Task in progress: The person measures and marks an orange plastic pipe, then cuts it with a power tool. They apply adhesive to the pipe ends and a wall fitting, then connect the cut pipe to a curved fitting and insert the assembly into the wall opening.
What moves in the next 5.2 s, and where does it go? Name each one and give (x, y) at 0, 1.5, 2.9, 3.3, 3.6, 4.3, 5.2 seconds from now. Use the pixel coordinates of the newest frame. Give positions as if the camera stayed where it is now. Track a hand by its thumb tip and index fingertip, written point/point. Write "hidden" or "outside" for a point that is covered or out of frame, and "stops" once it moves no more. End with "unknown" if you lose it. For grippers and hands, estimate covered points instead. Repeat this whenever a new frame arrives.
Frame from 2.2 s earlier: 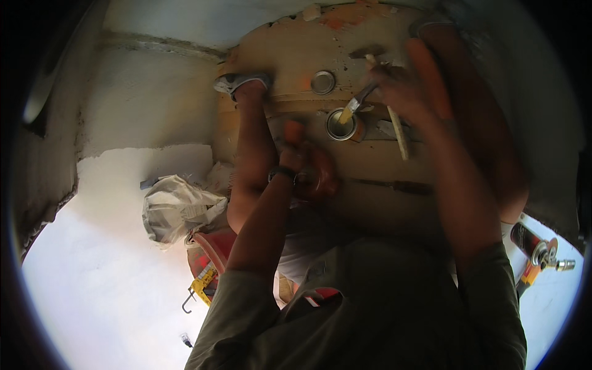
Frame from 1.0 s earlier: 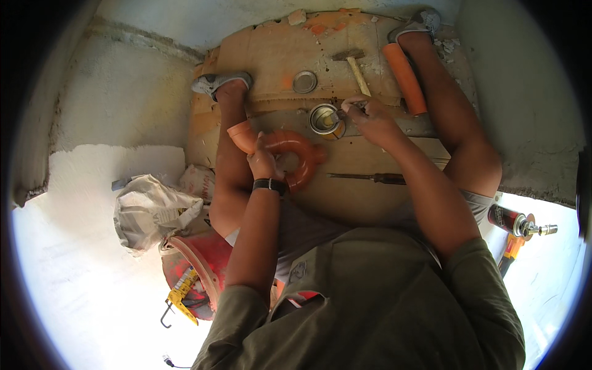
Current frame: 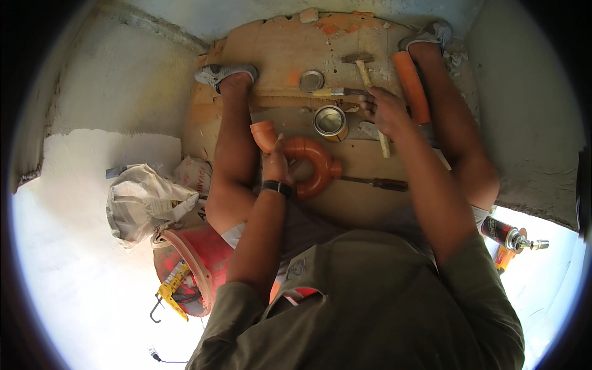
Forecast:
small adhesive brush: (344, 92) (330, 81) stops
orange U-shaped trap fitting: (322, 168) (336, 190) (344, 178) (324, 164) (337, 169) (313, 188) (243, 161)
orange elbow pipe fitting: (267, 140) (249, 128) hidden hidden (324, 152) stops
straight orange pipe: (412, 87) (412, 87) (412, 87) (412, 87) (412, 87) (409, 81) (329, 149)
left hand: (281, 138)/(277, 139) (242, 119)/(246, 107) (296, 161)/(280, 151) (287, 151)/(256, 141) (301, 159)/(265, 138) (304, 162)/(297, 147) (230, 141)/(228, 120)
right hand: (368, 87)/(364, 91) (318, 172)/(332, 145) (347, 137)/(348, 132) (317, 194)/(322, 158) (323, 205)/(320, 177) (409, 110)/(421, 83) (348, 183)/(350, 162)

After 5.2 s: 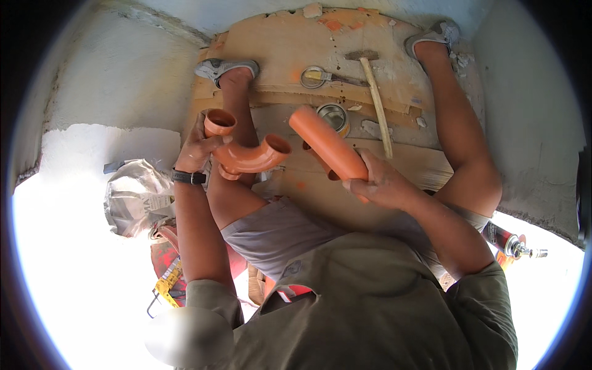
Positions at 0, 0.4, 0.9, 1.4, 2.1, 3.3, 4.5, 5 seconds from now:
small adhesive brush: (334, 77) (334, 77) (334, 77) (331, 75) (352, 73) (347, 94) (353, 100) (346, 96)
orange U-shaped trap fitting: (240, 159) (254, 103) (276, 94) (275, 87) stops
straight orange pipe: (330, 148) (350, 95) (330, 68) (265, 90) (267, 126) (309, 148) (316, 150) (320, 151)
left hand: (229, 137)/(227, 115) (255, 89)/(249, 66) (275, 79)/(273, 62) (275, 103)/(271, 95) (278, 139)/(270, 130) (320, 161)/(312, 155) (326, 161)/(306, 141) (332, 165)/(317, 143)
right hand: (348, 183)/(351, 161) (353, 124)/(361, 114) (320, 97)/(330, 96) (349, 84)/(349, 81) (358, 90)/(357, 83) (365, 93)/(363, 99) (355, 100)/(356, 106) (362, 92)/(359, 98)

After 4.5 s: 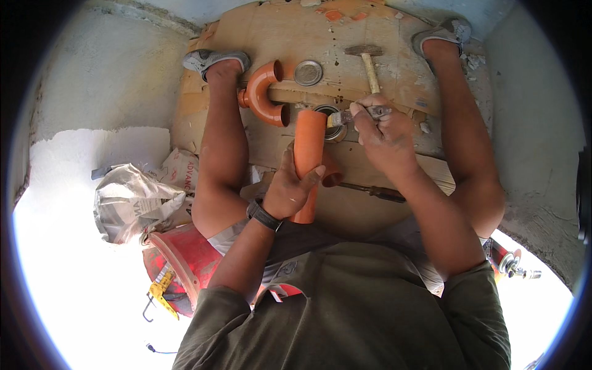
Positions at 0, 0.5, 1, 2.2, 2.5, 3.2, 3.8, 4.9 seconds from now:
small adhesive brush: (352, 115) (343, 107) (343, 120) (345, 119) (349, 114) (359, 107) (346, 104) (357, 107)
straight orange pipe: (307, 164) (311, 166) (303, 162) (302, 161) (306, 163) (307, 162) (307, 164) (294, 159)
left hand: (319, 170)/(298, 144) (325, 175)/(310, 148) (310, 164)/(302, 145) (314, 174)/(299, 144) (321, 180)/(305, 150) (320, 176)/(309, 152) (304, 170)/(315, 158) (296, 171)/(308, 154)
right hand: (353, 107)/(355, 113) (362, 97)/(359, 103) (336, 120)/(344, 118) (340, 117)/(349, 114) (350, 110)/(357, 112) (382, 94)/(379, 100) (380, 97)/(371, 103) (388, 97)/(377, 100)

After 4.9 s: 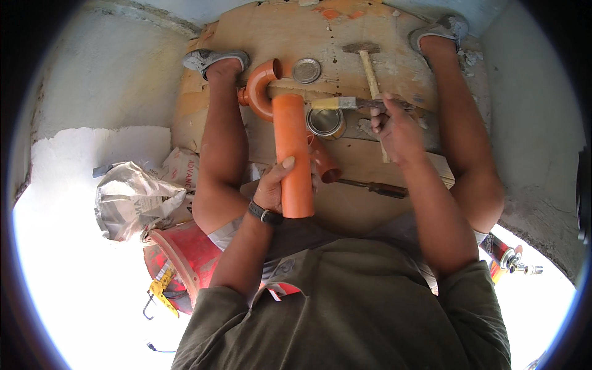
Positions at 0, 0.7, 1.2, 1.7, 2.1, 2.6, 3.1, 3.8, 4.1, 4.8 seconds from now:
small adhesive brush: (355, 103) (348, 109) (342, 112) (346, 108) (334, 92) (342, 89) (347, 102) (347, 101) (344, 94) (346, 100)
orange U-shaped trap fitting: (256, 92) (256, 92) (276, 112) (275, 107) (265, 108) (280, 111) (276, 111) (278, 113) (279, 115) (276, 112)
straight orange pipe: (293, 154) (258, 79) (260, 92) (251, 97) (226, 96) (233, 94) (230, 93) (235, 96) stops
left hand: (295, 166)/(307, 150) (266, 79)/(263, 71) (268, 99)/(273, 85) (261, 110)/(259, 74) (234, 125)/(239, 85) (242, 125)/(246, 85) (240, 128)/(245, 84) (244, 130)/(249, 87) (244, 133)/(251, 91) (247, 126)/(249, 89)
right hand: (385, 93)/(375, 96) (356, 104)/(362, 102) (340, 108)/(344, 110) (349, 101)/(353, 102) (353, 78)/(353, 87) (358, 73)/(355, 82) (353, 84)/(358, 92) (360, 74)/(358, 91) stops

